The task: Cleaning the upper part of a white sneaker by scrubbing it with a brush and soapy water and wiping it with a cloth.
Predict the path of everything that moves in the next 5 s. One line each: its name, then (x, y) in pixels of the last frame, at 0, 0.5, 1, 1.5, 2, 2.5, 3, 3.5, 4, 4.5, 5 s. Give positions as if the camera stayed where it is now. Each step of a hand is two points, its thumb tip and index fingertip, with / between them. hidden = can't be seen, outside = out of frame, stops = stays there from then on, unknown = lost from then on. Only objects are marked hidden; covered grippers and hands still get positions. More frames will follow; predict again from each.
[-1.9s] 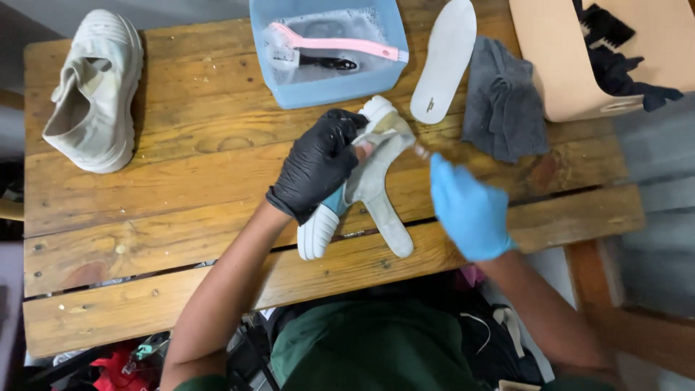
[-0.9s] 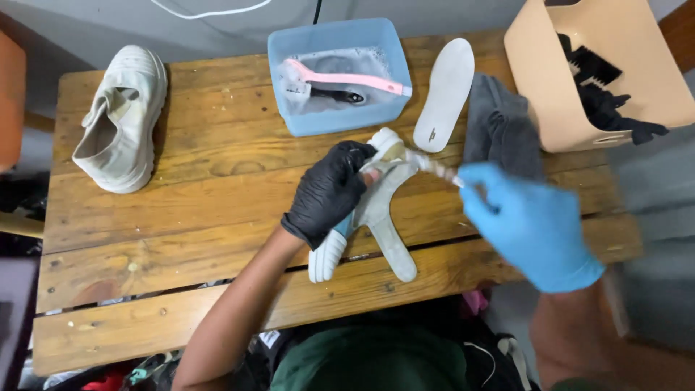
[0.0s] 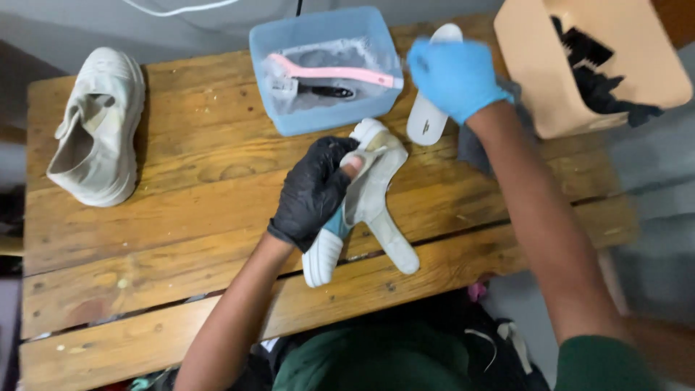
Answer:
white and blue sneaker: (356, 201) (354, 198) (360, 198) (366, 205) (369, 206) (371, 206) (366, 206) (356, 203) stops
clear toothbrush: (436, 174) (434, 178) (418, 174) (413, 187) (406, 193) (405, 194) (397, 207) (374, 227) (367, 233) (372, 230) (402, 223)
left hand: (355, 158)/(357, 149) (361, 156)/(356, 146) (371, 163)/(363, 151) (379, 173)/(372, 161) (379, 170)/(375, 150) (379, 169)/(377, 149) (374, 163)/(373, 144) (361, 160)/(363, 146) (365, 162)/(364, 148) (362, 158)/(363, 145) (370, 172)/(374, 159)
right hand: (416, 67)/(413, 69) (450, 197)/(441, 181) (433, 194)/(429, 184) (433, 204)/(428, 191) (425, 206)/(425, 201) (424, 204)/(422, 201) (419, 215)/(416, 209) (400, 230)/(399, 224) (386, 234)/(385, 228) (388, 232)/(390, 230) (425, 228)/(423, 224)

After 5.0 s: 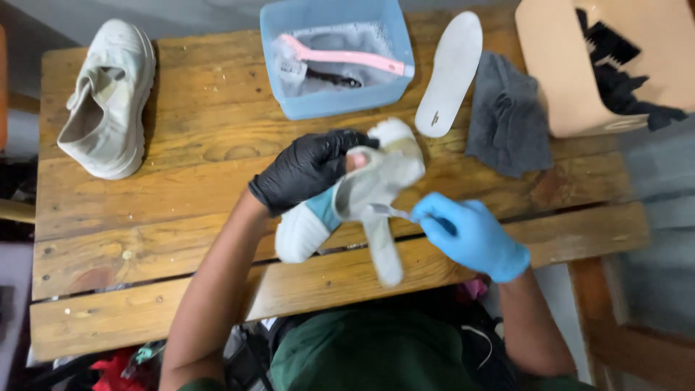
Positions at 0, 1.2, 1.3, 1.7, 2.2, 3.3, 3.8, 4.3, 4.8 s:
white and blue sneaker: (350, 193) (391, 236) (391, 245) (381, 265) (395, 224) (420, 170) (417, 171) (416, 167) (413, 173)
clear toothbrush: (402, 214) (427, 162) (441, 155) (460, 189) (458, 170) (450, 106) (433, 149) (417, 190) (401, 229)
left hand: (369, 161)/(374, 147) (345, 151)/(345, 140) (356, 147)/(360, 139) (388, 139)/(401, 135) (361, 153)/(355, 155) (368, 240)/(368, 231) (377, 221)/(387, 194) (373, 227)/(395, 192) (383, 222)/(400, 198)
right hand: (424, 220)/(423, 216) (413, 205)/(405, 192) (423, 204)/(407, 185) (429, 238)/(417, 207) (432, 202)/(428, 174) (468, 120)/(460, 114) unknown

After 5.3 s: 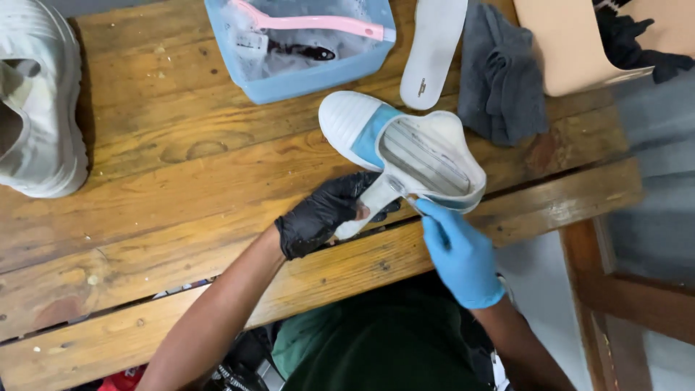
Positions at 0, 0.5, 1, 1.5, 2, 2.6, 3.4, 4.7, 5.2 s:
clear toothbrush: (410, 199) (394, 201) (391, 211) (404, 194) (426, 194) (393, 203) (395, 176) hidden hidden
left hand: (385, 213)/(387, 185) (381, 212)/(384, 190) (379, 209)/(385, 176) (388, 213)/(390, 172) (386, 211)/(389, 171) (377, 207)/(382, 173) (391, 209)/(394, 177) (382, 214)/(387, 165) (387, 210)/(390, 163)
right hand: (427, 219)/(418, 204) (409, 223)/(399, 206) (412, 235)/(402, 220) (418, 215)/(414, 197) (439, 214)/(435, 198) (411, 230)/(403, 212) (407, 200)/(408, 186) unknown

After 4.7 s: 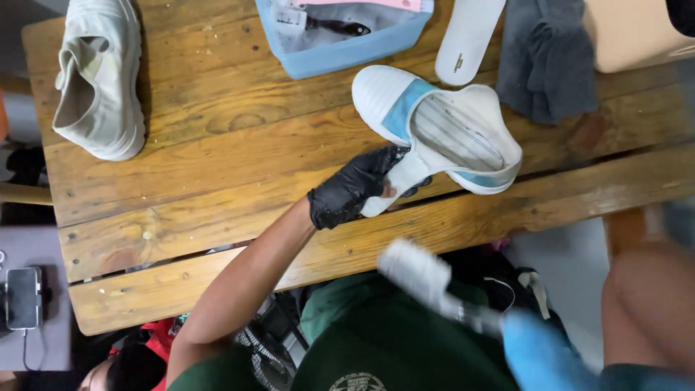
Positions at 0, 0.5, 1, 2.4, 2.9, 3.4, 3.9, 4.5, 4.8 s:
clear toothbrush: hidden hidden (564, 335) (408, 202) (416, 199) (446, 175) (438, 181) (423, 192) (442, 179)
left hand: (411, 198)/(418, 150) (416, 194)/(421, 149) (418, 202)/(423, 151) (396, 174)/(425, 169) (395, 168)/(405, 156) (397, 188)/(411, 156) (403, 187)/(412, 164) (410, 187)/(431, 161) (401, 184)/(423, 174)

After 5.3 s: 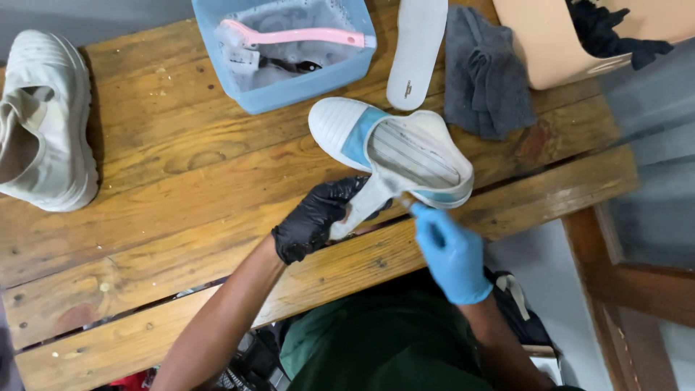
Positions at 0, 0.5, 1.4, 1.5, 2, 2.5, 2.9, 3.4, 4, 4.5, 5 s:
clear toothbrush: (404, 200) (407, 202) (390, 215) (433, 184) (349, 51) (338, 34) (425, 39) (433, 71) stops
dark grey cloth: (486, 75) (486, 75) (486, 75) (486, 75) (486, 75) (486, 75) (486, 75) (484, 80) (361, 180) (373, 231) (365, 238)
left hand: (374, 214)/(385, 184) (364, 214)/(383, 187) (363, 215)/(382, 186) (369, 217)/(386, 186) (361, 212)/(381, 209) (361, 205)/(378, 202) (360, 203)/(376, 204) (365, 199)/(372, 210) (358, 193)/(371, 189) (362, 185)/(367, 168) (350, 200)/(365, 170)
right hand: (423, 225)/(420, 219) (423, 227)/(421, 219) (409, 237)/(402, 219) (454, 206)/(446, 189) (381, 51)/(364, 51) (362, 17)/(361, 37) (445, 46)/(444, 54) (488, 78)/(489, 45) (358, 207)/(350, 161) (397, 235)/(380, 218) (364, 263)/(345, 252)

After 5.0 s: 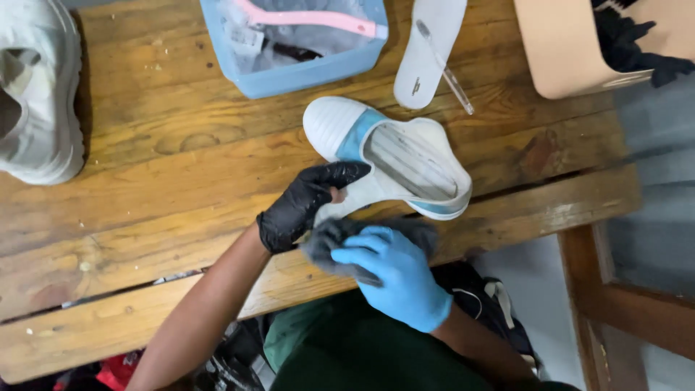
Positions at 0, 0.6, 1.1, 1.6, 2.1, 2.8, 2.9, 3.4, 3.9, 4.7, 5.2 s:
white and blue sneaker: (389, 157) (396, 166) (367, 183) (396, 179) (388, 189) (393, 198) (394, 202) (403, 202) (385, 195) (375, 198) (374, 196)
dark grey cloth: (358, 241) (543, 272) (478, 167) (569, 203) (542, 251) (521, 211) (512, 218) (497, 240) (502, 280) (506, 213) (422, 211)
left hand: (346, 197)/(364, 167) (423, 125)/(424, 115) (424, 124)/(433, 115) (405, 140)/(416, 117) (381, 158)/(373, 129) (422, 163)/(435, 130) (426, 172)/(438, 128) (444, 153)/(445, 112) (415, 128)/(417, 101) (392, 106)/(401, 102) (415, 156)/(417, 142)
right hand: (356, 264)/(336, 251) (537, 258)/(556, 233) (390, 183)/(393, 174) (427, 183)/(445, 186) (527, 193)/(550, 166) (414, 149)/(433, 129) (426, 148)/(432, 151) (445, 178)/(440, 154) (450, 208)/(435, 194) (493, 184)/(492, 168) (403, 211)/(388, 194)

